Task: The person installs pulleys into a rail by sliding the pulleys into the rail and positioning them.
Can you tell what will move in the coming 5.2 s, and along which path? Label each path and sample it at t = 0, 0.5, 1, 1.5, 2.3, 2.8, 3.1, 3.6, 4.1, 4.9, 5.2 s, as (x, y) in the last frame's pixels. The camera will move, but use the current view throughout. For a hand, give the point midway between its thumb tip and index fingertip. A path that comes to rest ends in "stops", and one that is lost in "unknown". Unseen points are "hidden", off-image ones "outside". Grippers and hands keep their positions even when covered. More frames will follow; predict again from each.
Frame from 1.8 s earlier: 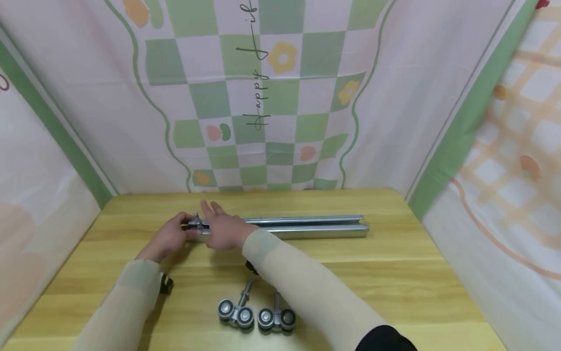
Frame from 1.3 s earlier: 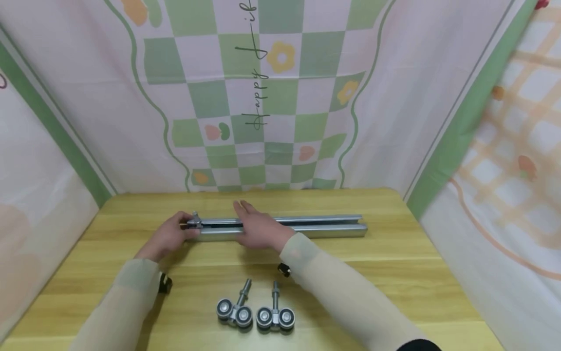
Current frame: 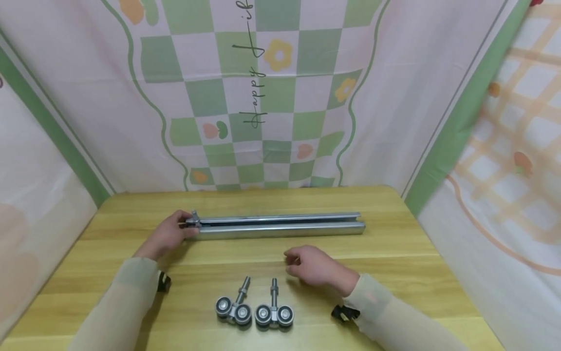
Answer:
metal four-wheel pulley with bolt: (274, 312) (274, 312) (274, 312) (274, 313) (274, 314) (274, 315) (274, 316) (274, 317) (277, 312) (282, 292) (280, 289)
right hand: (297, 263) (291, 271) (287, 277) (285, 274) (283, 275) (282, 285) (280, 285) (279, 287) (284, 281) (290, 267) (290, 270)

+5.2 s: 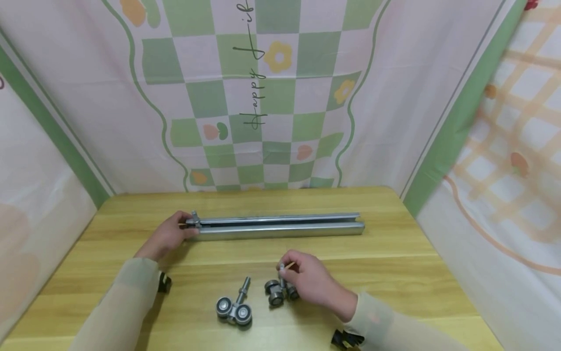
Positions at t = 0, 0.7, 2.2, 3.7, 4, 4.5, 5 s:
metal four-wheel pulley with bolt: (280, 289) (279, 288) (319, 263) (349, 246) (355, 241) (359, 239) (369, 235)
right hand: (290, 270) (293, 275) (336, 247) (367, 229) (373, 227) (379, 224) (390, 219)

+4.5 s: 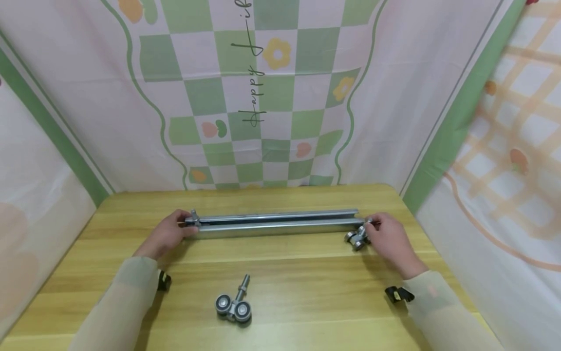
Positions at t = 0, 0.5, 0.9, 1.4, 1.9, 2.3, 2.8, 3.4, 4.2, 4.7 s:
metal four-wheel pulley with bolt: (359, 237) (369, 232) (374, 229) (382, 224) (375, 220) (372, 218) (371, 218) (365, 217) (357, 215) (342, 215)
right hand: (378, 221) (389, 216) (395, 213) (401, 208) (396, 205) (390, 203) (387, 204) (378, 203) (370, 203) (356, 204)

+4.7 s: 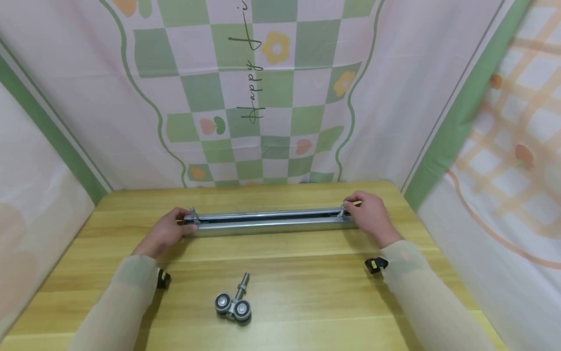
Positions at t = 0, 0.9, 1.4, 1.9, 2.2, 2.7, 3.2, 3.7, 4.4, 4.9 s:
metal four-wheel pulley with bolt: (343, 213) (320, 214) (306, 215) (294, 215) (286, 215) (277, 216) (272, 216) (268, 216) (267, 211) (267, 211)
right hand: (357, 202) (333, 203) (317, 204) (304, 206) (296, 206) (287, 206) (280, 207) (276, 207) (277, 197) (264, 219)

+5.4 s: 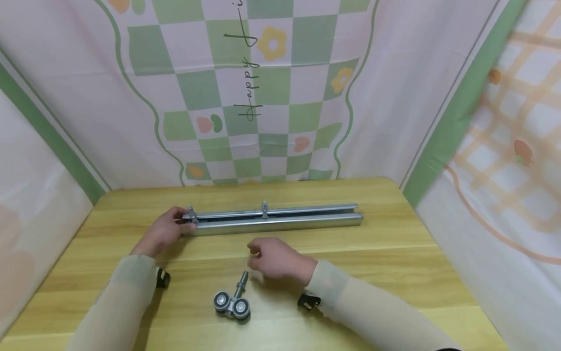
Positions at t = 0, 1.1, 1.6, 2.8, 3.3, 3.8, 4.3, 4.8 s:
metal four-wheel pulley with bolt: (233, 302) (232, 304) (232, 305) (230, 307) (230, 310) (235, 308) (248, 289) (260, 276)
right hand: (260, 253) (257, 265) (254, 271) (247, 279) (245, 277) (248, 276) (259, 260) (267, 256)

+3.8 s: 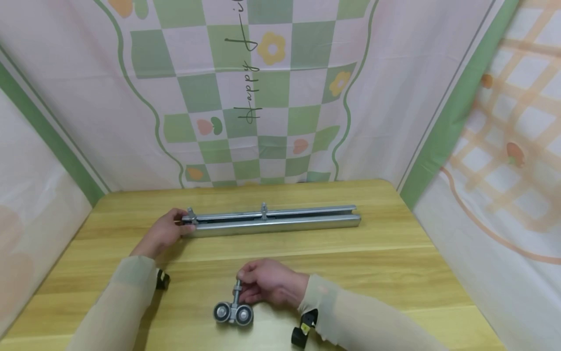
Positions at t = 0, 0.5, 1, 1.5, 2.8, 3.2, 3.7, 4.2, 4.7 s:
metal four-wheel pulley with bolt: (234, 309) (247, 290) (259, 277) (261, 274) (267, 272) (276, 269) (293, 262) (308, 255) (321, 250)
right hand: (248, 276) (259, 261) (267, 256) (271, 262) (281, 262) (292, 257) (309, 250) (324, 241) (339, 235)

